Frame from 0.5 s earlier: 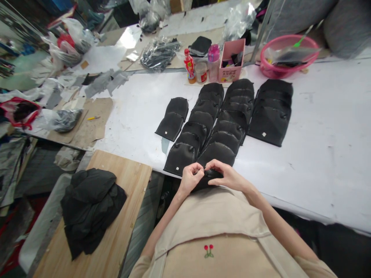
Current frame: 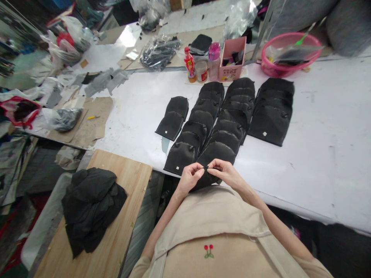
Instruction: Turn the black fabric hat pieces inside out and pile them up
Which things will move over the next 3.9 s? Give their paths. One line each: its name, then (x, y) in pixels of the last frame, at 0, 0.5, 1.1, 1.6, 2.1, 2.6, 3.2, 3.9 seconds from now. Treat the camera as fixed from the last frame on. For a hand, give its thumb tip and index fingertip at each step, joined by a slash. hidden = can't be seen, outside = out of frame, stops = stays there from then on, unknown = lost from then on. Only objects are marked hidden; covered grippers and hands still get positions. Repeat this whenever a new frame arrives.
black fabric hat piece: (206, 178) (207, 179) (204, 178) (202, 173) (200, 174) (200, 175) (202, 172) (205, 173)
left hand: (204, 169)/(203, 174) (207, 172)/(205, 173) (205, 170)/(199, 176) (195, 166)/(191, 174) (195, 167)/(193, 175) (196, 167)/(191, 173) (183, 162)/(178, 169) (187, 162)/(184, 169)
right hand: (208, 170)/(209, 170) (207, 169)/(211, 171) (206, 171)/(208, 171) (211, 168)/(216, 172) (207, 167)/(210, 170) (204, 166)/(210, 169) (217, 159)/(221, 163) (217, 150)/(221, 152)

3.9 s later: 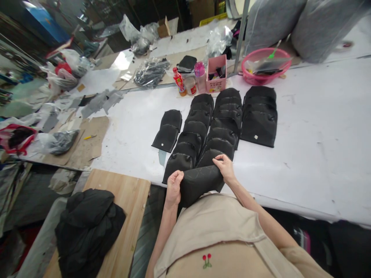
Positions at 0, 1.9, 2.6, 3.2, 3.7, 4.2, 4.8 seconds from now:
black fabric hat piece: (201, 182) (209, 167) stops
black fabric hat piece: (259, 128) (258, 128) (240, 154) (218, 183) (248, 197) (247, 204) (238, 212)
bunch of black fabric hat pieces: (260, 108) (257, 109) (235, 142) (215, 157) (240, 169) (251, 170) (242, 213)
left hand: (183, 172)/(181, 180) (188, 178)/(186, 180) (238, 170)/(238, 163) (211, 175)/(210, 172) (227, 188)/(233, 189) (218, 185)/(223, 187) (216, 191)/(224, 194)
right hand: (212, 157)/(216, 159) (248, 141)/(250, 140) (236, 172)/(239, 174) (251, 154)/(249, 152) (245, 157)/(241, 148) (264, 153)/(263, 152) (278, 175)/(272, 167)

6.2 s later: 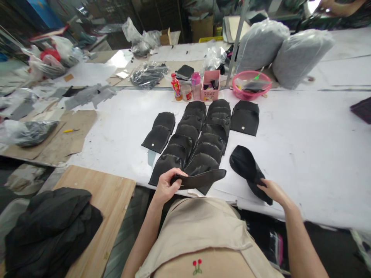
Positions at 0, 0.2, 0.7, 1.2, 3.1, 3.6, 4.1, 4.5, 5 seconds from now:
black fabric hat piece: (200, 181) (199, 179) (194, 178) (190, 183) (185, 175) (179, 173) (185, 176) stops
left hand: (182, 178)/(185, 178) (183, 177)/(186, 177) (181, 176)/(181, 176) (175, 176)/(174, 169) (164, 164)/(167, 161) (163, 166)/(165, 165) (164, 167)/(166, 166) (163, 168)/(165, 168) (164, 170)/(166, 170)
right hand: (257, 184)/(257, 186) (246, 185)/(246, 186) (221, 178)/(219, 168) (207, 183)/(210, 180) unknown

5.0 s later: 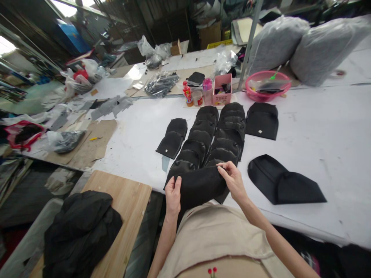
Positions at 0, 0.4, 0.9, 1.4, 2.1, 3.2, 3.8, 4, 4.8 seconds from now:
black fabric hat piece: (201, 185) (200, 183) (205, 185) (203, 192) (204, 192) (205, 191) (204, 190) (203, 191) (207, 191)
left hand: (180, 178)/(181, 178) (181, 180)/(181, 177) (199, 185)/(198, 183) (201, 187)/(201, 189) (201, 188)/(200, 193) (199, 189)/(198, 192) (197, 189)/(195, 193) (198, 187)/(196, 192) (206, 180)/(206, 184)
right hand: (219, 167)/(225, 172) (219, 167)/(225, 173) (215, 171)/(220, 176) (213, 176)/(215, 178) (212, 176)/(215, 179) (212, 184)/(214, 178) (214, 185)/(219, 184) (211, 184)/(216, 184) (212, 182)/(214, 183)

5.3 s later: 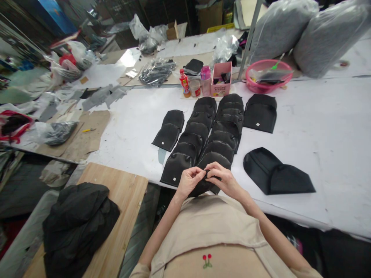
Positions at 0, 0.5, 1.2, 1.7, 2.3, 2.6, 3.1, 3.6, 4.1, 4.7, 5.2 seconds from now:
black fabric hat piece: (202, 185) (203, 186) (209, 187) (209, 187) (209, 187) (208, 186) (211, 186) (211, 185) (211, 187) (209, 186) (207, 181)
left hand: (205, 172)/(205, 177) (206, 173)/(204, 176) (209, 178)/(206, 180) (209, 178)/(206, 180) (209, 179)/(205, 181) (208, 177)/(205, 180) (209, 179)/(206, 181) (209, 178)/(206, 181) (210, 178)/(207, 181) (210, 177)/(207, 181) (214, 184)/(211, 181)
right hand: (208, 178)/(207, 181) (207, 178)/(208, 180) (210, 178)/(210, 171) (210, 178)/(210, 172) (212, 179)/(210, 172) (211, 178)/(208, 171) (211, 177)/(209, 170) (211, 175)/(210, 172) (212, 177)/(212, 174) (213, 184)/(216, 182) (214, 178)/(214, 180)

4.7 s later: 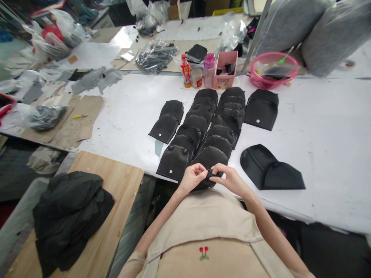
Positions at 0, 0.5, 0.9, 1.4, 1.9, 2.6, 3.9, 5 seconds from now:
black fabric hat piece: (207, 180) (205, 175) (206, 176) (207, 177) (205, 176) (203, 177) stops
left hand: (208, 171)/(205, 175) (212, 178)/(208, 175) (211, 175)/(208, 178) (210, 173)/(206, 179) (205, 170)/(202, 177) (199, 167)/(198, 173) (185, 162)/(183, 166) (185, 162)/(182, 167)
right hand: (211, 178)/(214, 176) (212, 173)/(212, 175) (212, 171)/(212, 172) (212, 170)/(212, 172) (208, 172)/(212, 174) (207, 169)/(212, 172) (212, 162)/(214, 165) (213, 163)/(218, 168)

